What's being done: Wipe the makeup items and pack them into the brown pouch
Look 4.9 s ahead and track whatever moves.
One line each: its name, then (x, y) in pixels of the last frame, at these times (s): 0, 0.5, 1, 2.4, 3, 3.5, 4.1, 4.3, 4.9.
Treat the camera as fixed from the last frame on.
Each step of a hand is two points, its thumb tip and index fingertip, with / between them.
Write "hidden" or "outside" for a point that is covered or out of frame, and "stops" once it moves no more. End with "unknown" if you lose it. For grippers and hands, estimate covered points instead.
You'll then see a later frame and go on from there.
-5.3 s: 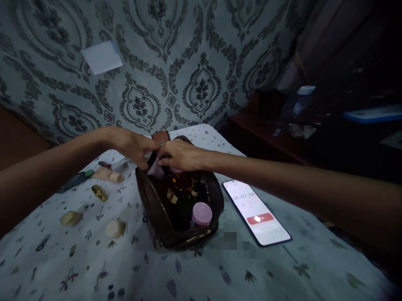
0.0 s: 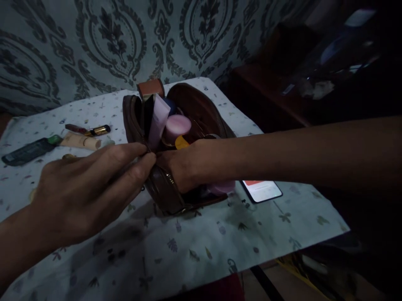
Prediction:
brown zip pouch: (179, 146) (182, 149) (185, 152) (171, 164) stops
dark green bottle: (30, 151) (30, 151) (30, 151) (30, 151) (44, 147) (16, 148) (76, 250) (74, 249) (91, 228)

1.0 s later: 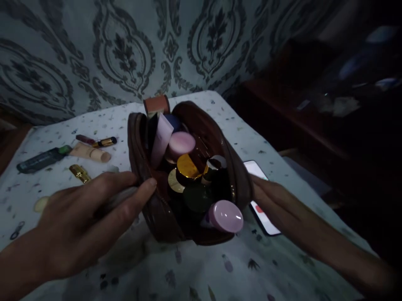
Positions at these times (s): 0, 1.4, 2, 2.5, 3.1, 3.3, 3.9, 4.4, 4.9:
brown zip pouch: (187, 174) (172, 187) stops
dark green bottle: (43, 160) (43, 160) (55, 156) (29, 157) (69, 269) (67, 269) (87, 245) (69, 261) (92, 251)
white wipe: hidden hidden hidden hidden hidden hidden (32, 282) (83, 277) (84, 267)
left hand: (120, 207)/(153, 182) (61, 211)/(76, 207) (52, 164)/(52, 154) (35, 169)/(32, 160) (52, 273)/(74, 256) (42, 280)/(60, 256) (30, 267)/(53, 243) (67, 263)/(85, 244) (80, 255)/(90, 237)

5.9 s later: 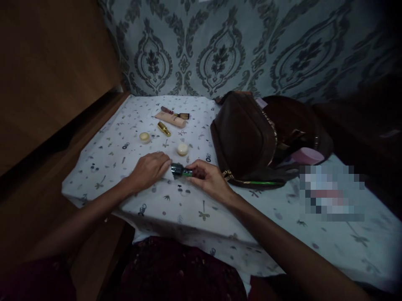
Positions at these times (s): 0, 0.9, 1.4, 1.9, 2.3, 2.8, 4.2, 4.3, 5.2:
dark green bottle: (177, 170) (165, 175) (172, 175) (171, 180) (170, 179) (176, 174) (199, 169) (199, 169) (182, 164)
white wipe: (167, 175) (188, 182) (151, 179) (183, 185) (149, 180) (158, 173) (194, 175) (193, 174) (152, 171)
left hand: (171, 161)/(168, 167) (190, 163)/(187, 164) (150, 167)/(153, 168) (192, 181)/(183, 175) (159, 187)/(157, 173) (167, 181)/(164, 165) (195, 174)/(198, 159) (192, 174)/(195, 160) (168, 144)/(166, 159)
right hand: (186, 179)/(186, 171) (186, 182)/(188, 176) (185, 180)/(184, 172) (187, 183)/(185, 177) (186, 183)/(183, 175) (188, 175)/(188, 172) (197, 170)/(205, 180) (197, 170)/(205, 180) (203, 164)/(204, 171)

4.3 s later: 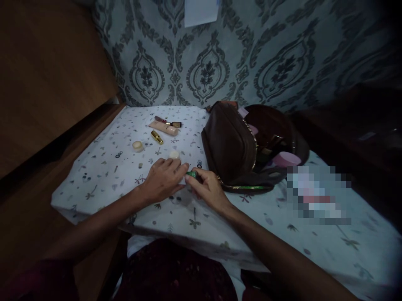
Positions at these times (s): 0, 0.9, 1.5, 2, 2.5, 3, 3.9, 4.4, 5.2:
dark green bottle: (187, 175) (168, 171) (182, 182) (345, 171) (315, 102) (256, 117) (254, 126) hidden hidden
white wipe: (183, 181) (140, 178) (169, 179) hidden hidden hidden hidden hidden hidden
left hand: (182, 180)/(184, 166) (155, 151)/(155, 166) (181, 180)/(176, 177) (257, 141)/(258, 132) (253, 147)/(258, 136) (246, 148)/(256, 137) (231, 151)/(239, 135) (209, 161)/(214, 147) (158, 133)/(158, 132)
right hand: (184, 176)/(193, 185) (188, 170)/(191, 176) (180, 181)/(180, 164) (313, 180)/(305, 137) (290, 110)/(309, 87) (249, 125)/(248, 109) (279, 111)/(267, 111) (235, 108)/(231, 111) (232, 110)/(225, 107)

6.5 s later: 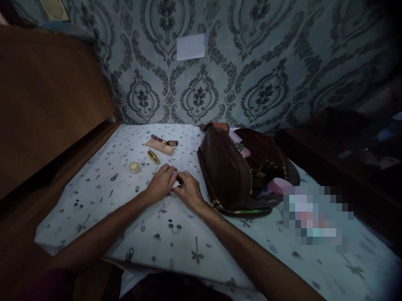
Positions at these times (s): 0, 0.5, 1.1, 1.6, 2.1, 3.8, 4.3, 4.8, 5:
small yellow jar with white lid: (170, 178) (169, 179) (172, 181) (171, 180) (170, 179) hidden hidden (297, 152) (271, 161)
white wipe: hidden (165, 174) (167, 182) (167, 181) (162, 185) hidden hidden hidden hidden
left hand: (177, 174)/(179, 174) (166, 163)/(171, 169) (182, 190)/(176, 174) (173, 172)/(170, 177) (174, 167)/(170, 174) (228, 174)/(260, 165) unknown
right hand: (174, 186)/(173, 182) (166, 183)/(168, 180) (175, 175)/(176, 178) (170, 182)/(173, 177) (168, 186)/(172, 174) unknown

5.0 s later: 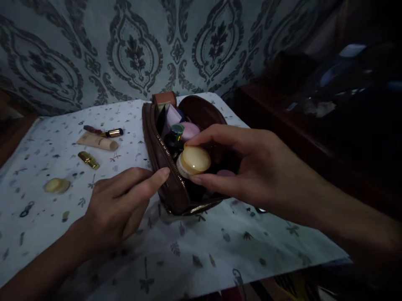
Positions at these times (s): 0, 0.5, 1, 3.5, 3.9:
small yellow jar with white lid: (193, 162) (204, 136) hidden hidden hidden
left hand: (145, 189)/(177, 169) (145, 189)/(168, 174) (143, 190)/(167, 172) (81, 176)/(91, 173) (55, 154)/(66, 151)
right hand: (190, 171)/(188, 157) (199, 142)/(195, 128) (190, 182)/(186, 179) (145, 271)/(138, 253) (107, 230)/(110, 226)

